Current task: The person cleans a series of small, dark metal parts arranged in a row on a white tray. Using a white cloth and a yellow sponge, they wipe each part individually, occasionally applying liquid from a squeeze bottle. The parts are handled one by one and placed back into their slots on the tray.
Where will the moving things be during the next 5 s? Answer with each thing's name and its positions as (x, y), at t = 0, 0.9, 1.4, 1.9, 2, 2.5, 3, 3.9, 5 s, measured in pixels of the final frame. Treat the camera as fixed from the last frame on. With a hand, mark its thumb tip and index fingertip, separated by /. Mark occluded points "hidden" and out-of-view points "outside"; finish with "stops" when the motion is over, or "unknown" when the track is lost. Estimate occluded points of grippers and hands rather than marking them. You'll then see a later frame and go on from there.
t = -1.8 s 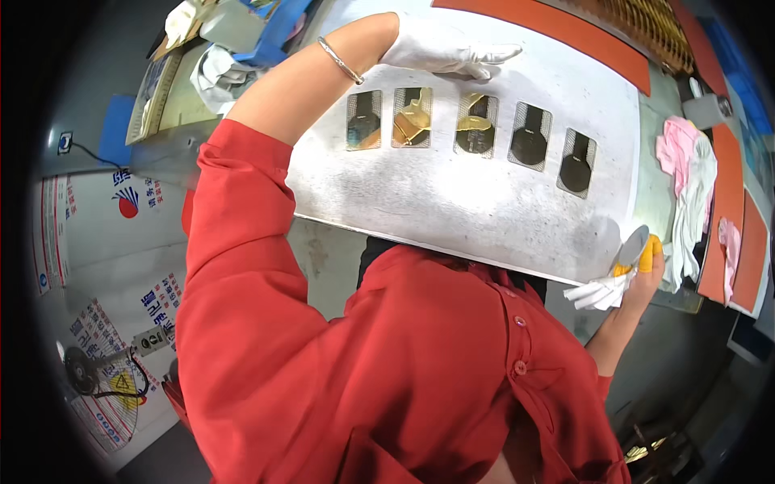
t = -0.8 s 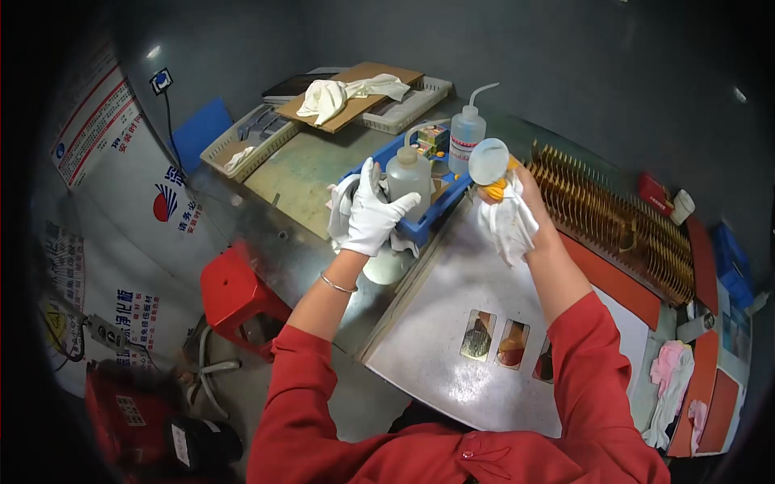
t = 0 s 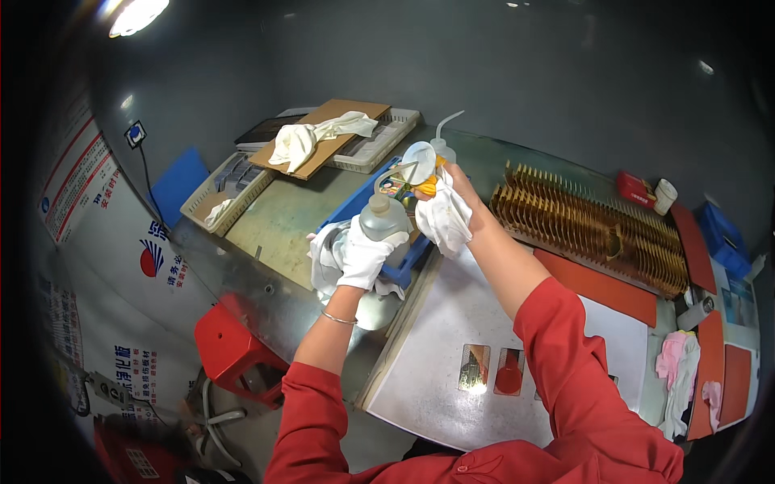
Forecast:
white cloth wrapped around a round pad: (438, 203) (664, 423) (639, 412) (655, 406) (655, 414) (620, 429) (612, 413) (600, 446) (586, 409)
left hand: (406, 238)/(380, 215) (669, 356)/(684, 343) (665, 348)/(675, 350) (661, 334)/(676, 313) (644, 352)/(661, 319) (586, 414)/(601, 371) (588, 404)/(603, 360) (585, 416)/(604, 364) (561, 394)/(571, 346)
right hand: (432, 156)/(420, 163) (677, 383)/(677, 386) (650, 391)/(652, 385) (666, 385)/(668, 379) (664, 395)/(669, 386) (619, 392)/(621, 391) (607, 370)/(607, 368) (594, 405)/(600, 407) (580, 363)/(583, 360)

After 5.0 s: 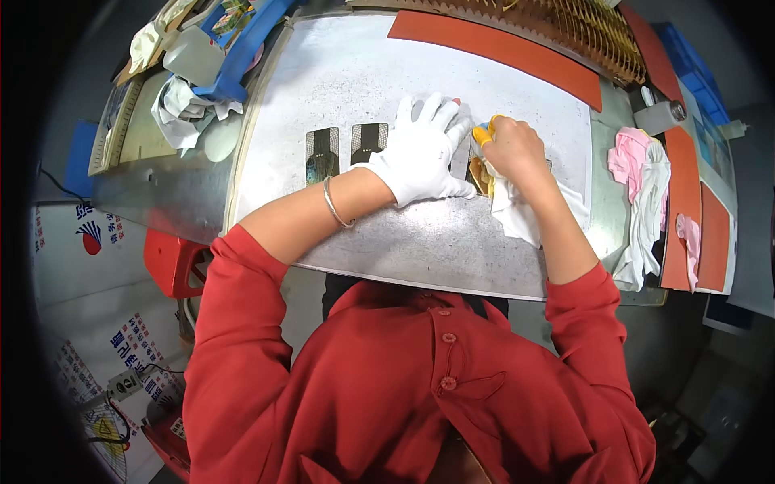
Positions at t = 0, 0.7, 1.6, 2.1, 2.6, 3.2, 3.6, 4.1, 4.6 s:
white cloth wrapped around a round pad: (512, 208) (506, 253) (476, 191) (474, 216) (474, 253) (433, 182) (428, 185) (426, 225) (413, 223)
left hand: (465, 184)/(465, 117) (459, 202)/(474, 124) (418, 186)/(410, 118) (420, 184)/(420, 123) (408, 200)/(420, 118) (361, 184)/(348, 119) (365, 179)/(352, 116) (363, 187)/(359, 119) (325, 193)/(310, 119)
right hand: (490, 143)/(496, 140) (477, 188)/(492, 190) (442, 128)/(448, 125) (439, 157)/(450, 153) (432, 193)/(448, 191) (386, 127)/(397, 123) (383, 131)/(391, 126) (374, 168)/(391, 166) (359, 172)/(379, 162)

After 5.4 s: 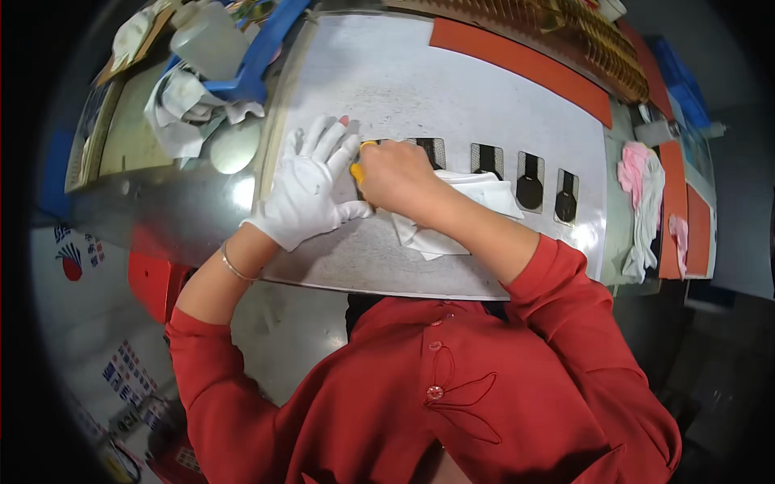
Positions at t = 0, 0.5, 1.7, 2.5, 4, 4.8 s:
shiny gold metal plate: (370, 166) (370, 166) (370, 166) (370, 166) hidden (386, 179)
shiny gold metal plate: (427, 154) (427, 154) (427, 154) (427, 154) (429, 177) (429, 173)
shiny gold metal plate: (530, 181) (530, 181) (530, 181) (546, 198) (529, 191) (529, 191)
shiny gold metal plate: (566, 196) (566, 196) (582, 203) (575, 199) stops
white cloth wrapped around a round pad: (436, 224) (471, 290) (598, 290) stops
left hand: (359, 206)/(353, 137) (354, 213)/(362, 115) (567, 232)/(591, 179) (540, 217)/(563, 170) (420, 205)/(435, 128) (385, 209)/(397, 135)
right hand: (363, 176)/(374, 170) (412, 291)/(413, 278) (615, 255)/(610, 252) (619, 256)/(612, 253) (625, 255)/(619, 249) (625, 254)/(620, 246)

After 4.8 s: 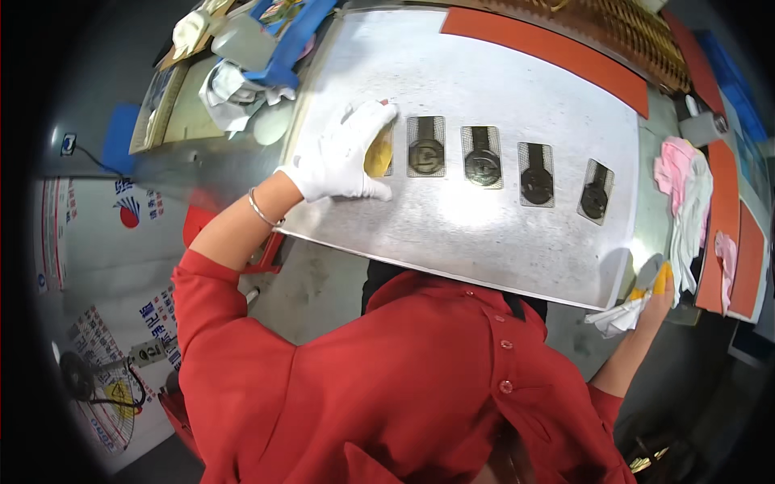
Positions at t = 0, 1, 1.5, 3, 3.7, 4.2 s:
shiny gold metal plate: (379, 151) (370, 157) (356, 161) stops
left hand: (386, 181)/(396, 114) (375, 176)/(379, 128) (342, 134)/(359, 98) (385, 106)/(403, 109) (455, 118)/(467, 106) (501, 125)/(504, 109)

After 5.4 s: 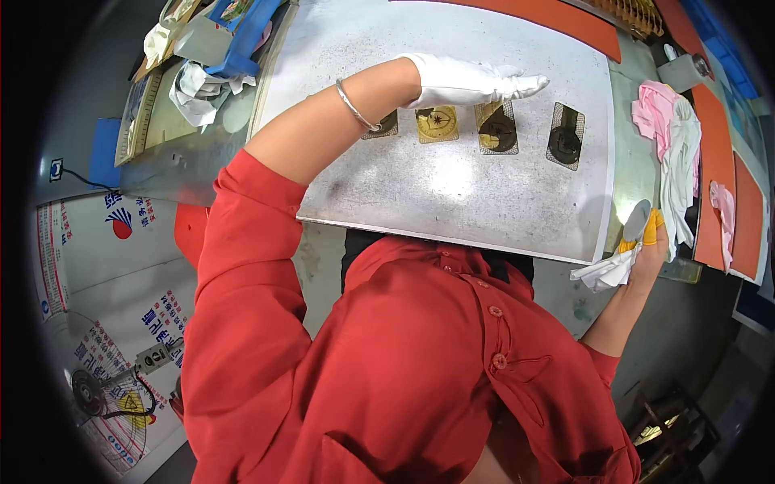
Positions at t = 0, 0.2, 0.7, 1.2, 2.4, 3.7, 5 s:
white cloth wrapped around a round pad: (614, 260) (614, 259) (613, 261) (611, 257) (611, 262) (665, 210) (665, 210)
small pink cloth pad: (723, 215) (723, 215) (723, 215) (723, 215) (723, 215) (726, 200) (731, 258)
left hand: (546, 94)/(537, 73) (540, 94)/(532, 80) (562, 93)/(550, 83) (601, 112)/(585, 100) (615, 116)/(597, 101) (640, 130)/(618, 114) (677, 144)/(664, 94)
right hand: (648, 219)/(643, 207) (648, 218)/(643, 207) (647, 218)/(641, 209) (643, 217)/(635, 209) (642, 219)/(635, 211) (734, 204)/(740, 192) (749, 241)/(746, 226)

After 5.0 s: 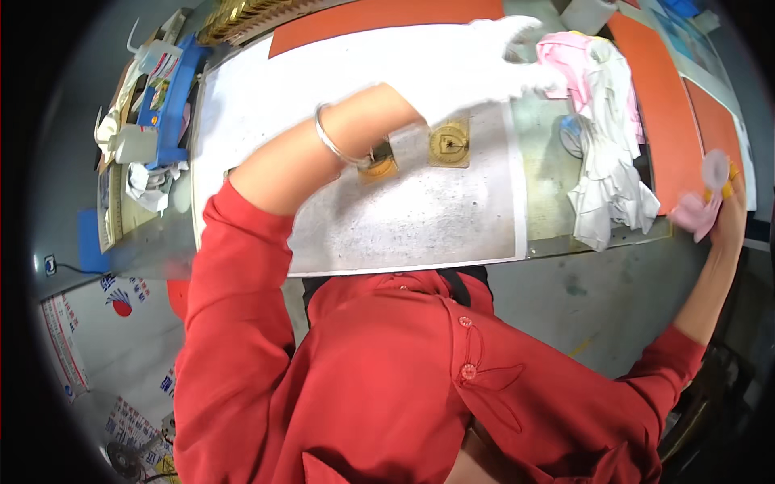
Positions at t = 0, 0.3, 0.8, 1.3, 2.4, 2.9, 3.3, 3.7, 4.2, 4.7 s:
small pink cloth pad: (705, 197) (539, 283) (438, 211) (582, 201) outside (321, 158) stops
left hand: (561, 97)/(545, 42) (586, 248)/(588, 169) (453, 155)/(461, 207) (339, 200)/(303, 150) (315, 190)/(303, 131) (315, 178)/(294, 123) (315, 178)/(295, 127) (318, 170)/(296, 122) stops
right hand: (722, 172)/(715, 156) (571, 199)/(564, 173) (451, 194)/(458, 170) (619, 120)/(614, 111) outside (345, 154)/(353, 143) (341, 146)/(351, 137) (350, 153)/(356, 143) (349, 156)/(357, 147) (347, 146)/(356, 139)

